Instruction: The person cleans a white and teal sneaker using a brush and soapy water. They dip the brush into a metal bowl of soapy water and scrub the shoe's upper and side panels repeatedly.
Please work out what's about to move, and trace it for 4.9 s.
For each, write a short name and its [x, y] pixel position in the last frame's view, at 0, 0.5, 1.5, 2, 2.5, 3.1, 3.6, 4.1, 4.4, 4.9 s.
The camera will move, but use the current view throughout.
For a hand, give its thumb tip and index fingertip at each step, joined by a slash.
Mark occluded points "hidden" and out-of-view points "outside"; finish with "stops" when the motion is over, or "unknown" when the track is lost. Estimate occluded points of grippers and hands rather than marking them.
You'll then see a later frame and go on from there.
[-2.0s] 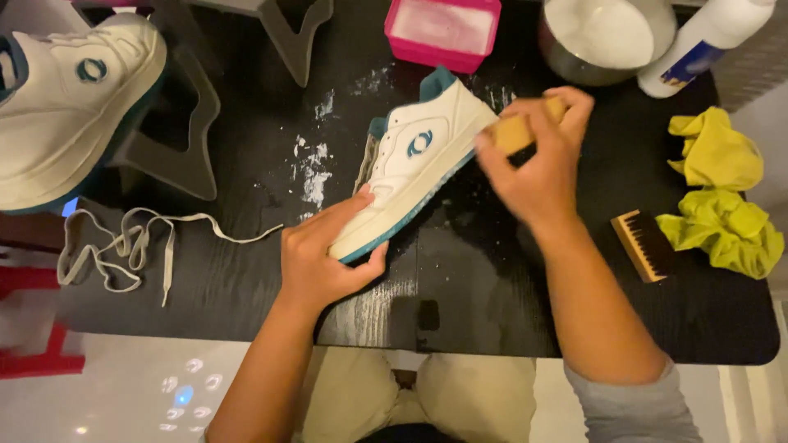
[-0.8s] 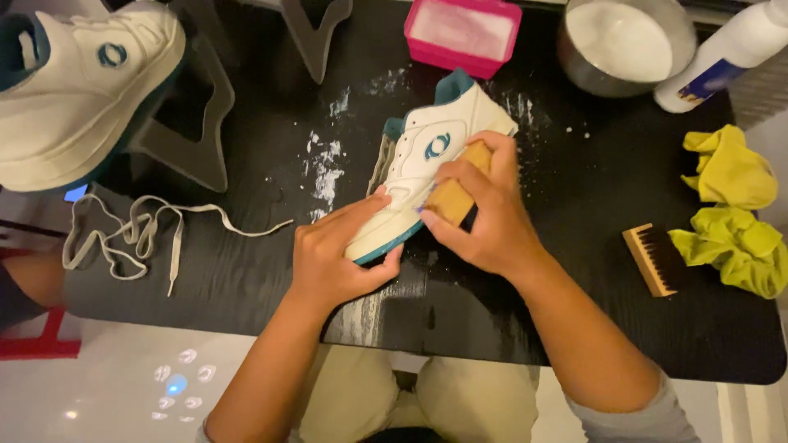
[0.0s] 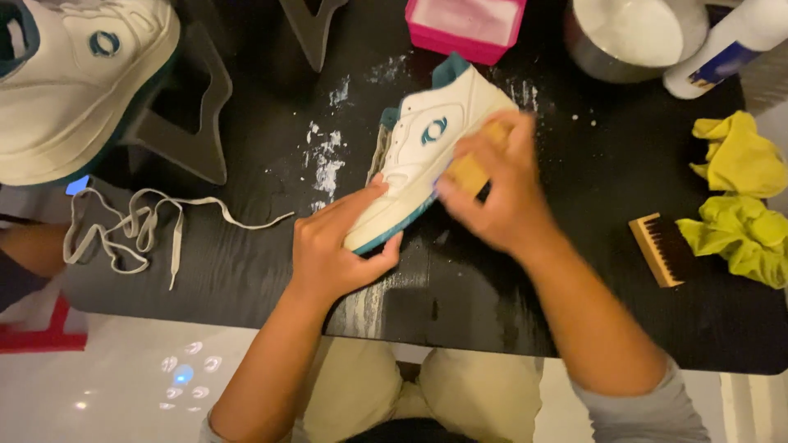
wooden scrub brush with blue bristles: [477, 160] [507, 130] [452, 182] [466, 155] [491, 139] [420, 218] [435, 183] [514, 115] [465, 164] [514, 123]
right hand: [441, 181]/[466, 149] [465, 150]/[488, 127] [420, 196]/[441, 166] [427, 185]/[448, 158] [444, 164]/[469, 142] [379, 247]/[401, 204] [404, 211]/[423, 174] [467, 142]/[494, 117] [436, 188]/[457, 151] [465, 152]/[493, 127]

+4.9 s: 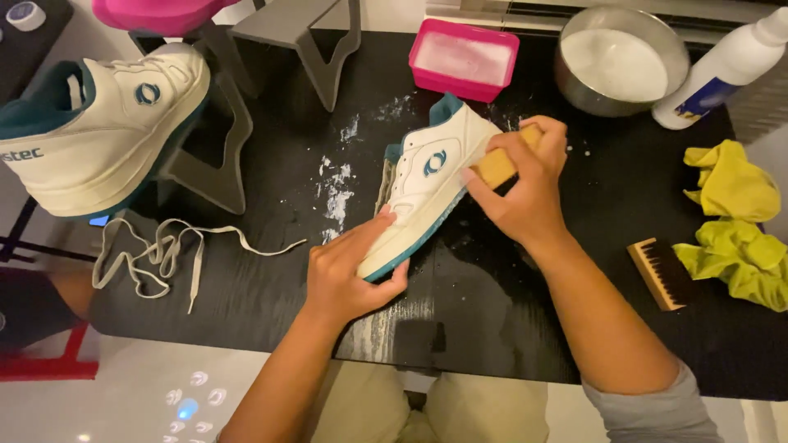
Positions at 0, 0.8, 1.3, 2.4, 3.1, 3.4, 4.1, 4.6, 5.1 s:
wooden scrub brush with blue bristles: [506, 156] [500, 161] [465, 187] [431, 231] [433, 228] [492, 167] [507, 157] [508, 169] [493, 172]
right hand: [462, 183]/[487, 160] [454, 186]/[478, 164] [442, 205]/[460, 177] [402, 250]/[418, 212] [402, 257]/[415, 217] [448, 185]/[472, 166] [468, 172]/[490, 156] [474, 191]/[487, 164] [464, 192]/[486, 166]

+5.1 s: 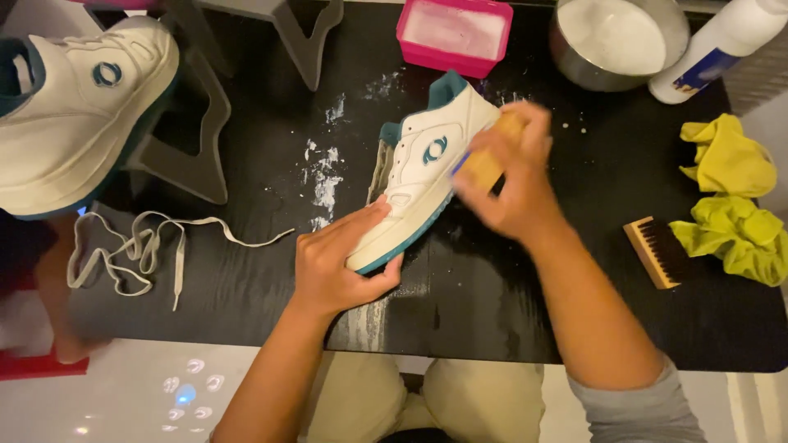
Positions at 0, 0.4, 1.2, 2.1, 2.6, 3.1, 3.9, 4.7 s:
wooden scrub brush with blue bristles: [490, 153] [508, 140] [539, 121] [525, 134] [538, 115] [535, 128] [498, 155] [470, 170]
right hand: [459, 175]/[482, 146] [473, 160]/[496, 136] [492, 143]/[517, 123] [494, 151]/[503, 129] [499, 134]/[511, 120] [487, 145]/[518, 125] [455, 179]/[480, 148] [439, 189]/[462, 158]

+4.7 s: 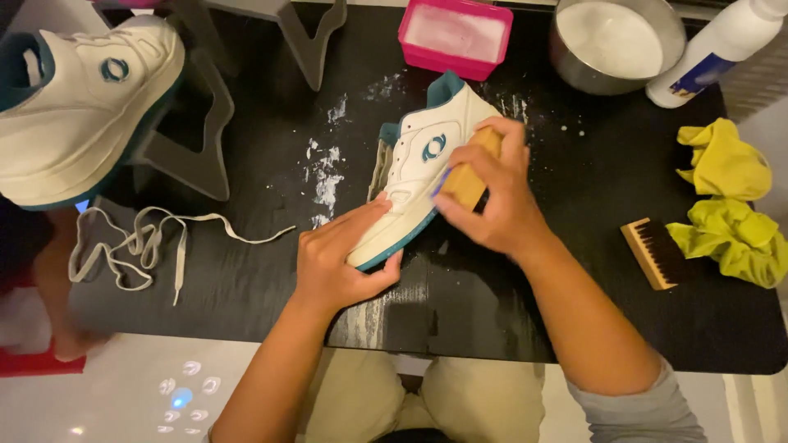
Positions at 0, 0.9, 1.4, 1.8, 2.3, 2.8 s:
wooden scrub brush with blue bristles: [470, 170] [475, 170] [479, 177] [512, 128] [539, 118] [508, 135]
left hand: [402, 250]/[388, 208] [402, 251]/[389, 209] [388, 244]/[386, 207] [391, 242]/[382, 203] [389, 246]/[386, 206] [384, 243]/[383, 202]
right hand: [440, 188]/[462, 159] [425, 201]/[455, 173] [428, 209]/[451, 178] [468, 150]/[494, 130] [489, 145]/[509, 125] [477, 154]/[489, 123]

